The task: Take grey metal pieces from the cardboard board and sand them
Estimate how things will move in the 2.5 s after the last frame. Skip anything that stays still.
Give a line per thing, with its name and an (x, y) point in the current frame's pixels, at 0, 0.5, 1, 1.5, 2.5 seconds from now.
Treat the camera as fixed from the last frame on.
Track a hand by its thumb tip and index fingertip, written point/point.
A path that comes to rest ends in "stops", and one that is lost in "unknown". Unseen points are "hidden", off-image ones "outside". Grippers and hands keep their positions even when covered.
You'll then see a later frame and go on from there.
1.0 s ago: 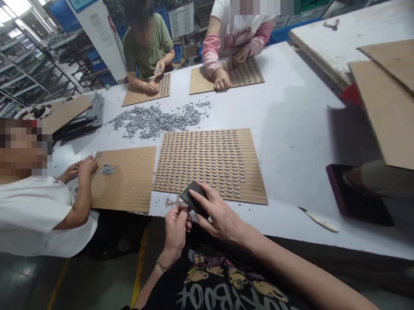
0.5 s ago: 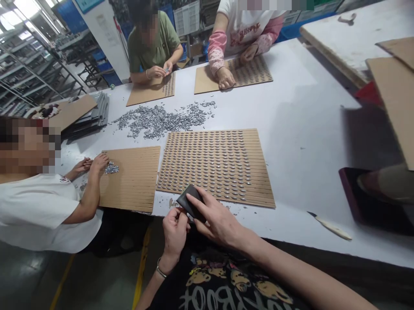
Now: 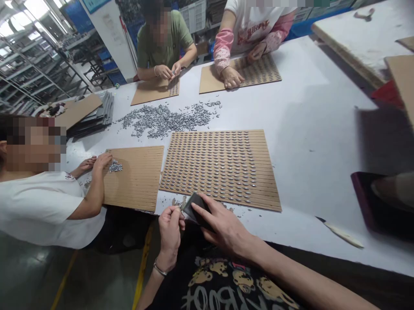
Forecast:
dark sanding block: (196, 209) (227, 191) (330, 149) stops
small grey metal piece: (184, 214) (180, 203) (223, 204) (239, 206) (253, 180)
left hand: (181, 209)/(182, 215) (181, 203)/(180, 207) (224, 201)/(221, 207) (236, 205)/(237, 212) (214, 203)/(215, 203)
right hand: (204, 221)/(193, 202) (234, 205)/(226, 184) (292, 165)/(293, 158) (246, 197)/(241, 204) (258, 183)/(256, 182)

